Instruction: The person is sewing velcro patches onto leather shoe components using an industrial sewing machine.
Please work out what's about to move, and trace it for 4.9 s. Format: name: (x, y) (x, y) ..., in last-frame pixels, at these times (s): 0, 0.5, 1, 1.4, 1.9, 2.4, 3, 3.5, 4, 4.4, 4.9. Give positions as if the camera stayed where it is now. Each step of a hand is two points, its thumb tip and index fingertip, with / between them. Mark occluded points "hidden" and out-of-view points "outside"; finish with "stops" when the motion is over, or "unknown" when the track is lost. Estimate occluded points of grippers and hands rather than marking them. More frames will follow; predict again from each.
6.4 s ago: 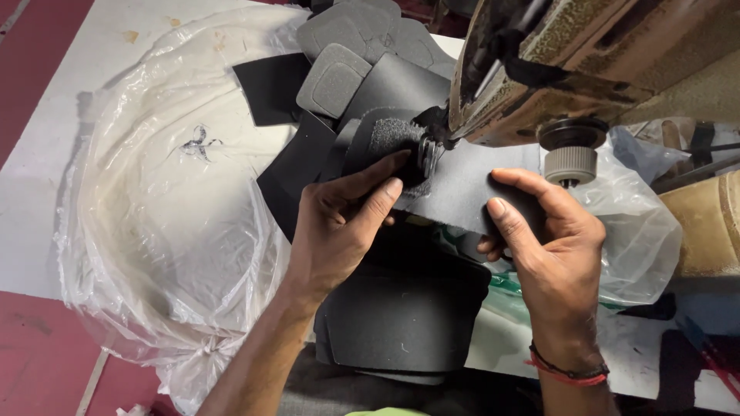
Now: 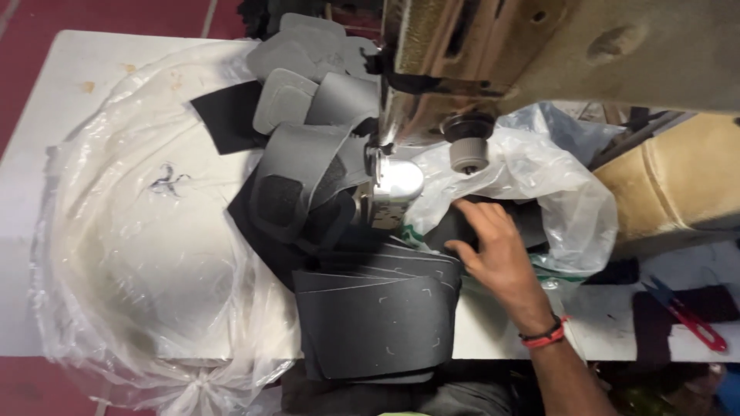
black leather shoe panel: (372, 328) (372, 328) (372, 328) (372, 328) (369, 357) (350, 359) (357, 343) (353, 328) (349, 327) (340, 323) (339, 329)
black velcro patch: (453, 231) (446, 318) (403, 342) (435, 317) (457, 354) (452, 365) (437, 352) (429, 353) (441, 368) (410, 323) (409, 320)
right hand: (446, 245)/(449, 202) (472, 332)/(469, 326) (436, 346)/(425, 308) (463, 333)/(455, 290) (473, 336)/(457, 313) (467, 367)/(469, 314) (451, 347)/(448, 321) (439, 355)/(435, 329) (456, 367)/(464, 316) (425, 344)/(427, 315) (423, 340)/(422, 302)

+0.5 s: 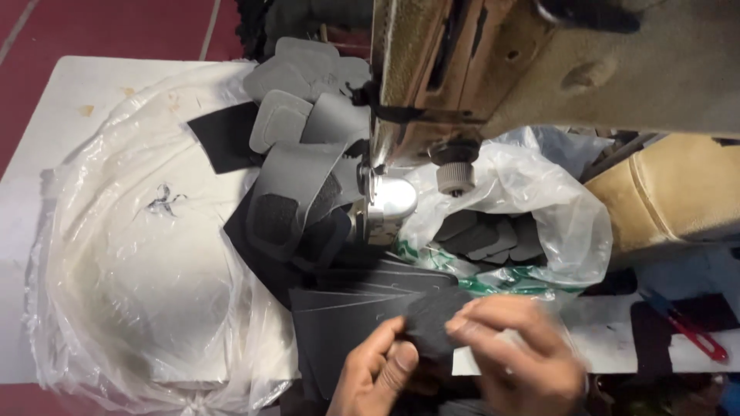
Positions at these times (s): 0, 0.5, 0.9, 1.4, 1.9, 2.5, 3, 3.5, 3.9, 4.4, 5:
black leather shoe panel: (347, 335) (347, 335) (347, 335) (354, 361) (334, 360) (336, 344) (335, 331) (329, 329) (321, 326) (318, 331) (330, 323)
black velcro patch: (434, 324) (395, 350) (425, 324) (448, 361) (442, 372) (427, 359) (420, 360) (429, 373) (398, 330) (398, 326) (386, 322)
left hand: (413, 354)/(423, 325) (378, 355)/(371, 337) (365, 358)/(300, 328) (335, 355)/(327, 351) (312, 344)/(314, 334) (376, 393)/(349, 333) (365, 364)/(348, 335) (366, 355)/(348, 319) (358, 360)/(356, 322) (375, 364)/(354, 323) (359, 346)/(339, 316)
right hand: (458, 337)/(455, 331) (426, 352)/(415, 315) (453, 340)/(444, 297) (463, 342)/(447, 320) (457, 373)/(458, 320) (441, 353)/(438, 327) (430, 362)/(425, 336) (444, 372)/(450, 321) (414, 350)/(414, 321) (412, 346)/(410, 309) (468, 391)/(486, 336)

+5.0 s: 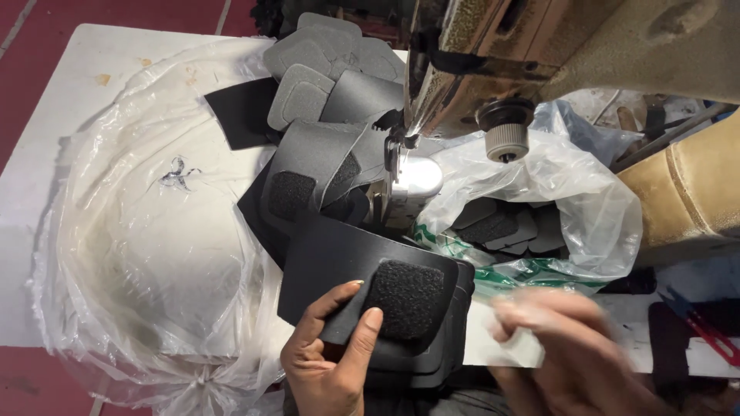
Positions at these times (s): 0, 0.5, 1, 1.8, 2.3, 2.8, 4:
black leather shoe panel: (368, 287) (375, 285) (383, 278) (387, 269) (376, 274) (366, 260) (355, 145)
black velcro patch: (407, 300) (414, 301) (429, 313) (425, 304) (418, 311) (408, 304) (366, 181)
left hand: (379, 324)/(359, 292) (385, 325)/(367, 293) (395, 335)/(380, 297) (411, 343)/(377, 277) (394, 327)/(396, 301) (386, 322)/(387, 292) (350, 186)/(365, 155)
right hand: (493, 372)/(519, 315) (675, 387)/(643, 366) (460, 315)/(449, 272) (456, 301)/(454, 275) (444, 306)/(433, 279) (444, 309)/(432, 274) (402, 210)/(404, 188)

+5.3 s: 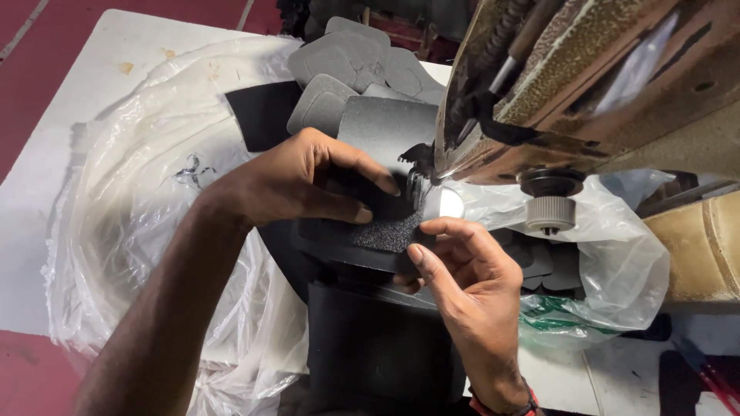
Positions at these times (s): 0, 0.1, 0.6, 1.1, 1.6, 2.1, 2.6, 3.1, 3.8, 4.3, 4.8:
black leather shoe panel: (384, 185) (381, 184) (381, 169) (376, 166) (343, 217) (352, 217) (347, 200) (332, 243) (376, 252) (374, 254) (422, 252)
black velcro patch: (385, 220) (383, 217) (380, 198) (375, 192) (385, 224) (396, 218) (393, 200) (376, 209) (382, 211) (380, 207) (381, 225)
left hand: (360, 223)/(393, 190) (359, 219)/(392, 185) (362, 207)/(386, 175) (361, 199)/(384, 171) (378, 245)/(374, 212) (398, 244)/(391, 213) (391, 232)/(387, 199) (391, 260)/(387, 218) (346, 296)/(321, 270) (383, 208)/(398, 180) (378, 250)/(375, 212)
right hand: (411, 255)/(419, 231) (409, 258)/(418, 225) (411, 262)/(412, 238) (440, 253)/(417, 221) (443, 283)/(453, 244) (416, 332)/(431, 281) (413, 344)/(423, 294) (420, 333)/(432, 283) (426, 296)/(453, 241) (391, 298)/(408, 260) (480, 267)/(483, 234)

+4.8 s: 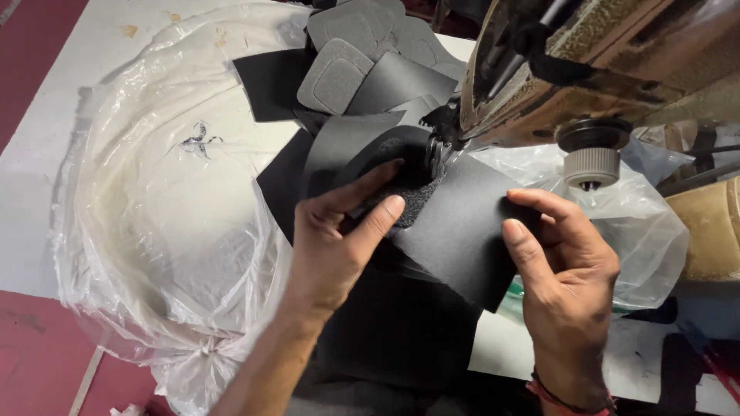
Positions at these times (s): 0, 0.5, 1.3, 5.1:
black leather shoe panel: (445, 214) (454, 198) (455, 177) (483, 144)
black velcro patch: (402, 185) (408, 179) (402, 155) (452, 96)
left hand: (399, 210)/(397, 170) (402, 206)/(395, 145) (403, 185)/(403, 141) (450, 144)/(438, 137)
right hand: (505, 231)/(510, 197) (497, 234)/(500, 200) (504, 189)/(506, 164) unknown

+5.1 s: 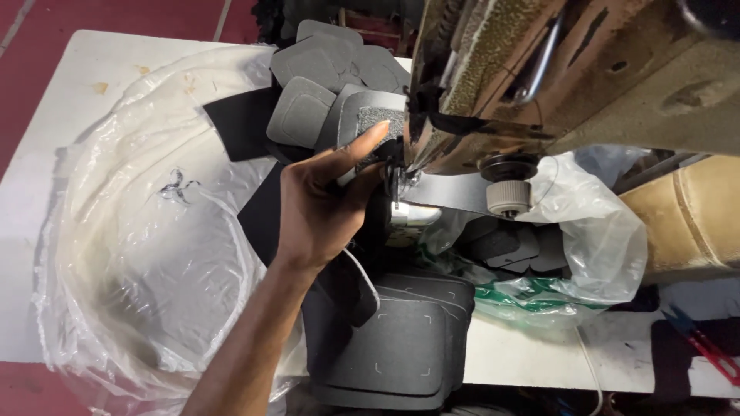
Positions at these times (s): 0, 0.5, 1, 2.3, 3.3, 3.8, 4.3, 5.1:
black leather shoe panel: (416, 173) (418, 179) (405, 189) (343, 118) (352, 136) (344, 133) (343, 137) (337, 147)
black velcro patch: (382, 133) (379, 149) (363, 172) hidden (358, 144) (352, 145) (354, 149) (356, 156)
left hand: (386, 176)/(375, 171) (381, 203)/(380, 159) (363, 219)/(374, 180) (362, 110)/(356, 109) (370, 172)/(380, 163) (366, 175)/(380, 163) (364, 192)/(340, 129) (373, 342)/(347, 297)

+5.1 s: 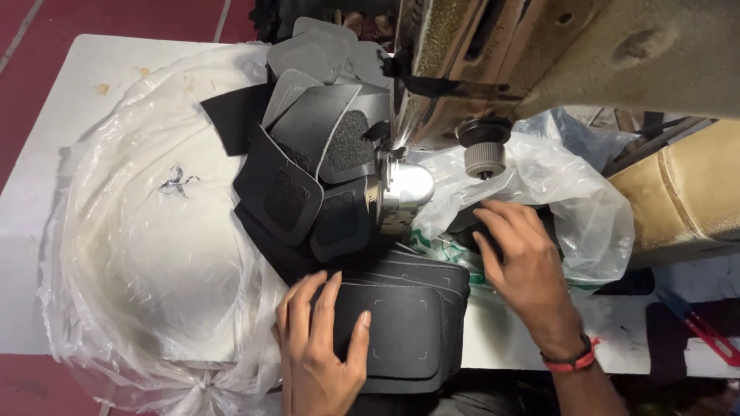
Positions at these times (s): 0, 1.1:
second black velcro patch: (480, 225) (469, 294)
left hand: (366, 321)/(340, 278) (370, 351)/(296, 315)
right hand: (479, 238)/(475, 212) (488, 312)/(495, 257)

